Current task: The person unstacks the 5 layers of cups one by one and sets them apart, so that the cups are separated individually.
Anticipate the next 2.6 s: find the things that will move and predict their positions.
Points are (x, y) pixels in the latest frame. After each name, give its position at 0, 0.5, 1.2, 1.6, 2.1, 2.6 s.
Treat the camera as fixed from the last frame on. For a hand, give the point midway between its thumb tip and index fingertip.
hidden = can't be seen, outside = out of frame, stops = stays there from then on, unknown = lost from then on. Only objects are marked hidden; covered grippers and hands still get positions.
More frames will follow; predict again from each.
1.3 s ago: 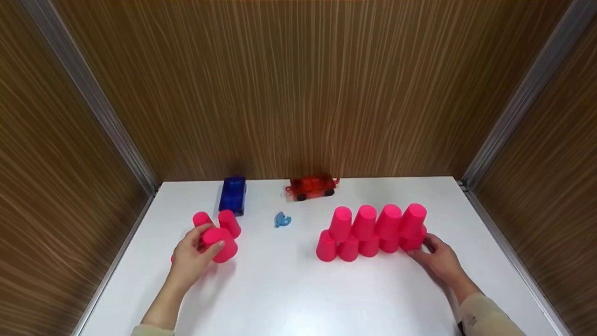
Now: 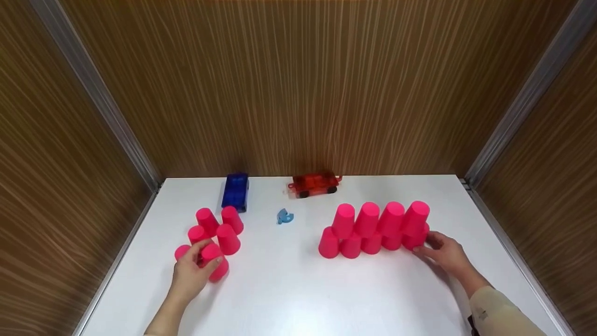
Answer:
left hand: (221, 246) (223, 247) (223, 246) (222, 244) (229, 224) (291, 201)

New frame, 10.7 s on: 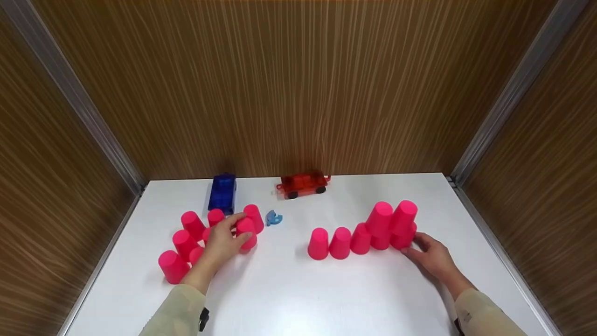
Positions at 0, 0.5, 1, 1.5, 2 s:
left hand: (254, 221) (253, 225) (253, 225) (254, 217) (301, 194)

